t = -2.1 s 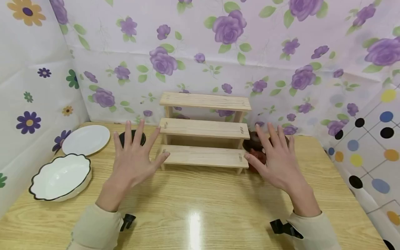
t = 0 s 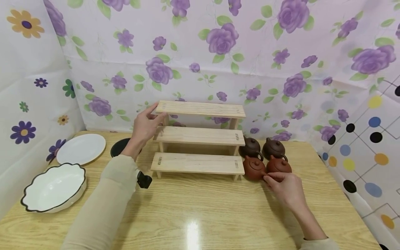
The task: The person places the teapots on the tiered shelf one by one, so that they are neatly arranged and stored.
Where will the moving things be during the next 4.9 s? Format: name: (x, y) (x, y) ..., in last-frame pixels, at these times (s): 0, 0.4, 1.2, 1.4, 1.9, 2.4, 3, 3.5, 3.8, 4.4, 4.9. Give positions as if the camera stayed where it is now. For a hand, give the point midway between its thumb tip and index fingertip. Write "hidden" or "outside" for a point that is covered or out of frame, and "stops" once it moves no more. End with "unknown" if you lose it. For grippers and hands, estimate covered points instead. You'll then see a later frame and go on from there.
red-brown clay teapot: (254, 169) (254, 169) (258, 164) (259, 163) (258, 160) (249, 152) (236, 143) (228, 138) (222, 137) (211, 124) (201, 117)
right hand: (260, 175) (262, 174) (268, 170) (269, 169) (268, 163) (261, 154) (248, 143) (242, 137) (236, 136) (225, 123) (214, 115)

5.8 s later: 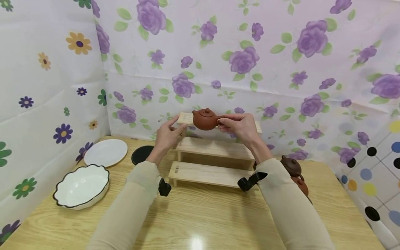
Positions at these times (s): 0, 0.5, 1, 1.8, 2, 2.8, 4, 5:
red-brown clay teapot: (205, 119) (200, 115) (197, 115) stops
right hand: (217, 119) (211, 113) (208, 112) (208, 111) (208, 111) (252, 113) (284, 159) (306, 187)

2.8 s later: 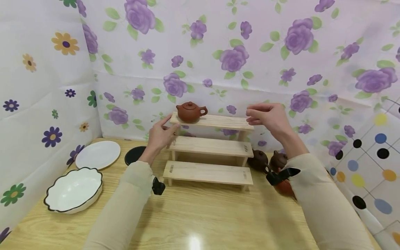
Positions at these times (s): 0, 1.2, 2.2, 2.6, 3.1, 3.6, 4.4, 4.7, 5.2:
round red-brown clay teapot: (285, 187) (285, 187) (285, 187) (285, 187) (291, 182) (291, 182) (292, 183) (293, 181) (294, 175)
right hand: (243, 110) (275, 155) (297, 180) (296, 186) (293, 190) (293, 190) (294, 189) (296, 188) (299, 181)

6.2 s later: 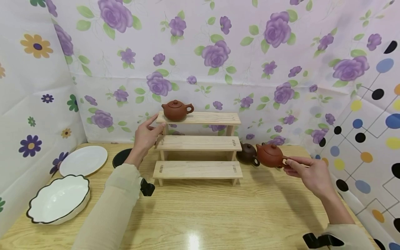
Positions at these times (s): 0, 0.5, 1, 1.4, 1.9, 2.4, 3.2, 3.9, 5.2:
round red-brown clay teapot: (270, 156) (265, 147) (256, 140) (248, 134) (239, 126) (235, 122) (224, 110) (220, 111) (219, 111)
right hand: (283, 158) (278, 148) (268, 142) (260, 135) (251, 127) (247, 123) (237, 110) (233, 109) (230, 109)

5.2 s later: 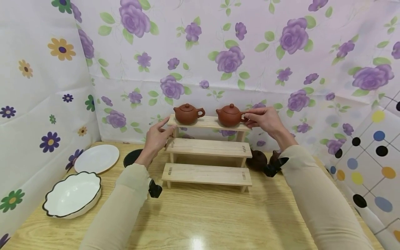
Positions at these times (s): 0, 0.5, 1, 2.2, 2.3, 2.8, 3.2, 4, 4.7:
left hand: (171, 120) (171, 120) (171, 120) (170, 144) stops
right hand: (242, 114) (243, 115) (244, 115) (275, 144) (272, 150) (267, 162) (265, 164) (263, 166) (269, 162)

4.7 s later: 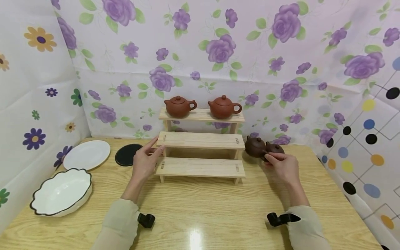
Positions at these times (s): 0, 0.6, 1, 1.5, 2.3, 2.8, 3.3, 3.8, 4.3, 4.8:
dark brown clay teapot: (255, 147) (260, 139) (258, 138) (248, 134) (222, 132) (207, 132) (194, 134) (190, 132) (186, 132) (180, 132)
right hand: (262, 154) (270, 145) (269, 143) (261, 138) (235, 134) (221, 133) (209, 133) (204, 132) (200, 131) (193, 131)

